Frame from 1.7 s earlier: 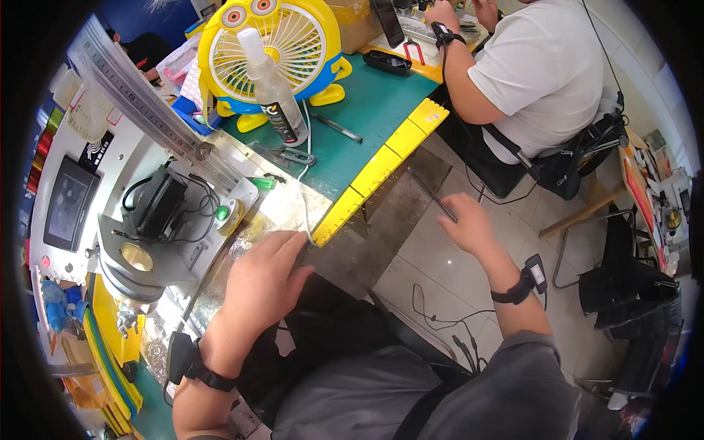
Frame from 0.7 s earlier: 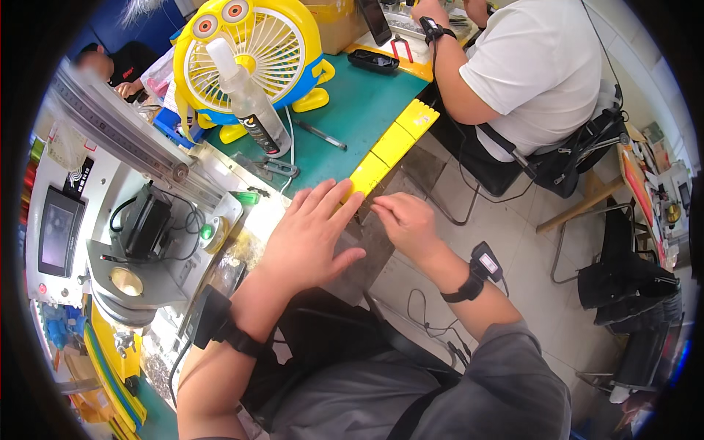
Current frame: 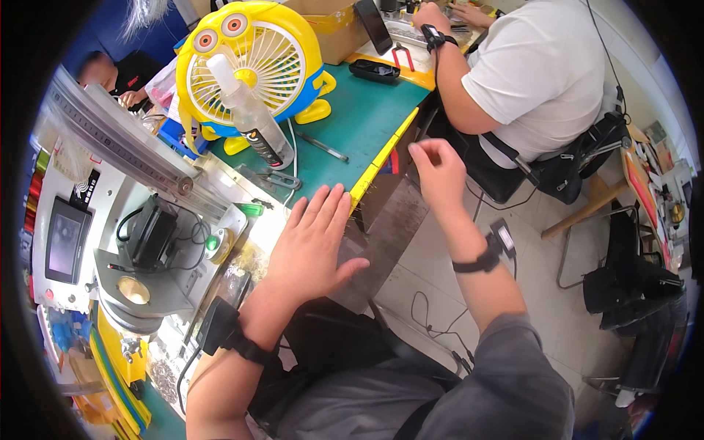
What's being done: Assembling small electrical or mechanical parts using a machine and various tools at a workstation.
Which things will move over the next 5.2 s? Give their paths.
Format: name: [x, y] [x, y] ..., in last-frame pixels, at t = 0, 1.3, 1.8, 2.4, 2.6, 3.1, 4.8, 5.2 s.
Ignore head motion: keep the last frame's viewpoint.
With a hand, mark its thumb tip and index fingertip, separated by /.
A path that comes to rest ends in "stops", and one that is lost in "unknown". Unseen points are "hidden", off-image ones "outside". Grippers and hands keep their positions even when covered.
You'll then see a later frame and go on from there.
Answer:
right hand: [410, 149]/[412, 155] [372, 195]/[377, 195] [378, 202]/[383, 198] [370, 198]/[373, 195] [370, 200]/[373, 196] [370, 195]/[374, 195] [347, 216]/[342, 224] [350, 218]/[343, 216]

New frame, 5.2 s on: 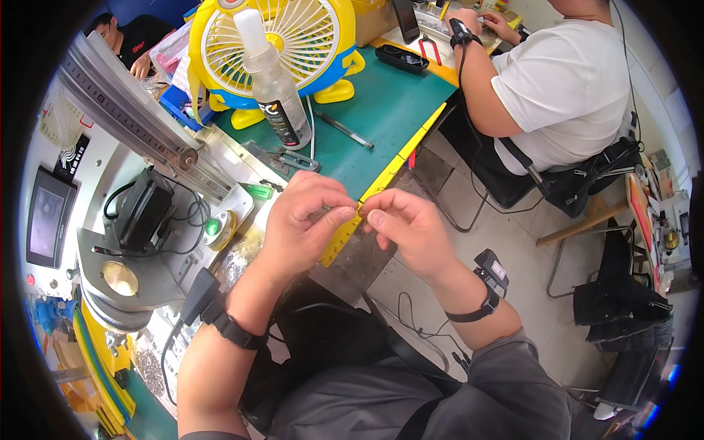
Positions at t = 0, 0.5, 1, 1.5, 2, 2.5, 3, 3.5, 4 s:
small metal fishing hook: [360, 208] [413, 190] hidden hidden hidden hidden hidden hidden hidden
left hand: [350, 214]/[348, 207] [365, 218]/[368, 191] [362, 218]/[369, 194] [364, 220]/[368, 195] [378, 230]/[384, 181] [381, 228]/[380, 181] [375, 224]/[382, 178] [380, 222]/[387, 175] [382, 221]/[386, 174]
right hand: [373, 212]/[363, 209] [413, 194]/[409, 199] [393, 186]/[388, 189] [399, 198]/[399, 200] [402, 203]/[403, 204] [439, 224]/[431, 230] [432, 190]/[436, 182] [394, 189]/[399, 187] [402, 177]/[390, 182]

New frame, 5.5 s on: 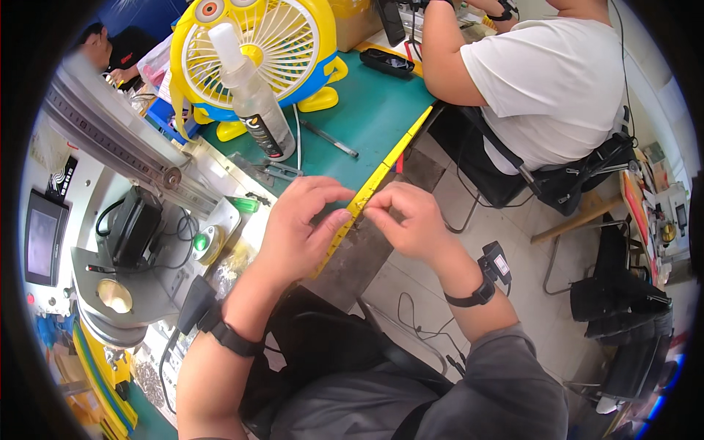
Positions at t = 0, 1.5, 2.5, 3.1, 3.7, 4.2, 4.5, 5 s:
small metal fishing hook: [362, 210] [377, 205] hidden hidden hidden hidden hidden hidden
left hand: [347, 216]/[349, 196] [344, 213]/[349, 198] [347, 215]/[355, 194] [344, 212]/[353, 190] [237, 414]/[224, 394] [174, 416]/[170, 410] stops
right hand: [372, 210]/[379, 206] [387, 208]/[383, 213] [383, 187]/[383, 190] [436, 173]/[428, 172] [379, 224]/[378, 221] [221, 420]/[209, 414] [193, 397]/[175, 383] [221, 405]/[209, 403]

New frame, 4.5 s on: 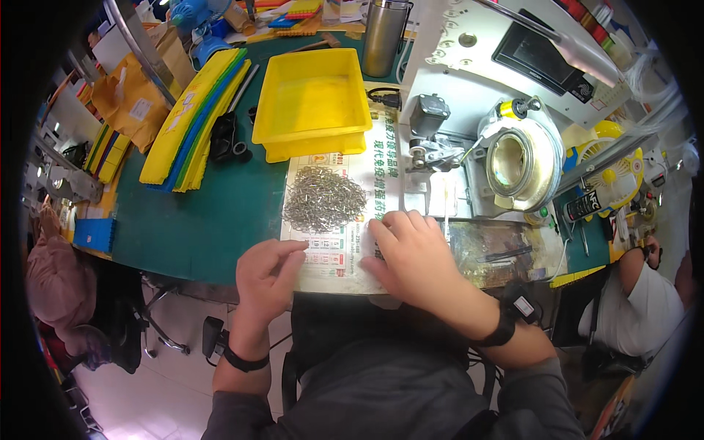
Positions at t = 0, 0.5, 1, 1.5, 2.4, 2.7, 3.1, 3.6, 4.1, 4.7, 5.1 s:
left hand: [297, 254]/[301, 246] [302, 258]/[306, 251] [408, 319]/[412, 312] [423, 282]/[425, 279] [393, 176]/[380, 173] [399, 170]/[378, 175] [403, 180]/[389, 180] [401, 180]/[387, 181] [326, 370]/[328, 358] [288, 379]/[290, 355] [290, 376]/[276, 360]
right hand: [373, 265]/[378, 236] [405, 300]/[407, 290] [410, 319]/[416, 294] [439, 305]/[445, 289] [450, 156]/[444, 159] [449, 155]/[446, 160] [450, 154]/[447, 159] [447, 153]/[443, 159] [561, 314]/[562, 304] [478, 362]/[480, 369] [469, 360]/[469, 371]

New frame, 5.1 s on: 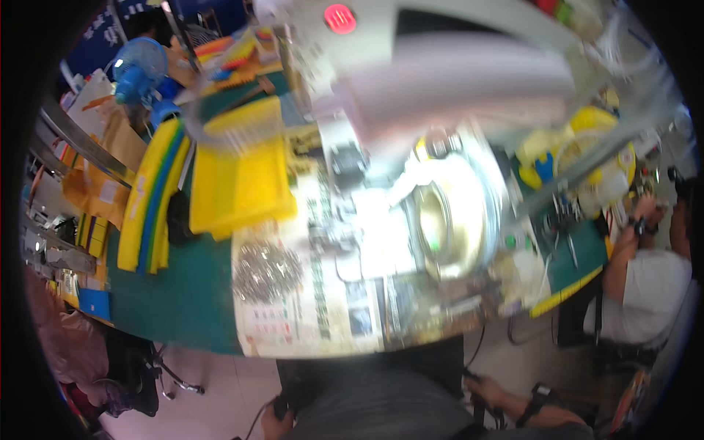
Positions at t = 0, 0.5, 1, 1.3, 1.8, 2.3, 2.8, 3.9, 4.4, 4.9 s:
black chair with armrests: [376, 398] [375, 383] [376, 382] [378, 389] stops
left hand: [289, 411]/[276, 398] [286, 383]/[280, 368] [283, 378]/[277, 368] [287, 405]/[285, 393] [293, 307]/[291, 285] [313, 258]/[308, 238] [330, 235]/[318, 238] [291, 297]/[287, 284] [300, 301]/[298, 288] [303, 317]/[303, 304]
right hand: [463, 381]/[467, 390] [462, 355]/[472, 366] [467, 345]/[479, 349] [496, 342]/[507, 335] [354, 333]/[356, 305] [357, 243]/[357, 232] [362, 211]/[363, 213] [615, 130]/[608, 128] [619, 135]/[604, 132] [623, 180]/[616, 177]

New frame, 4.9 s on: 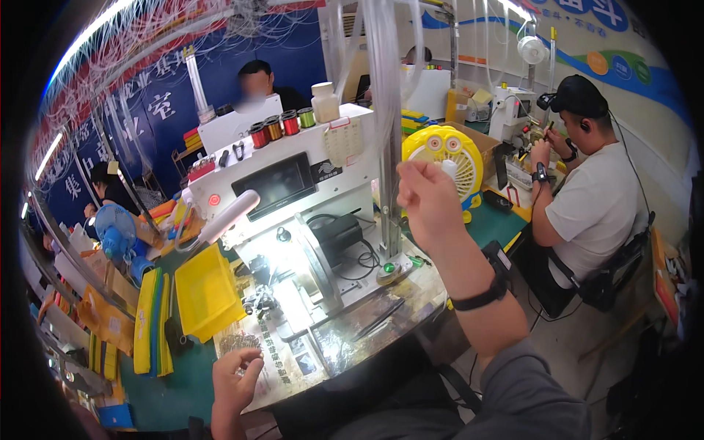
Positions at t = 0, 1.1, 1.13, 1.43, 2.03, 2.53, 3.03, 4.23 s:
thin clear fishing line: [398, 167] [324, 371] [321, 363] [326, 302] [307, 295] [293, 281] hidden hidden
left hand: [261, 362]/[259, 354] [312, 383]/[308, 381] [305, 379]/[301, 377] [294, 345]/[288, 326] [283, 308]/[290, 310] [252, 311]/[253, 318] [246, 315]/[246, 322] [247, 311]/[246, 320]
right hand: [401, 170]/[398, 173] [340, 361]/[336, 355] [343, 339]/[341, 336] [336, 251]/[332, 248] [344, 259]/[341, 258] [342, 249]/[346, 244] [419, 217]/[425, 219] [430, 209]/[435, 214]

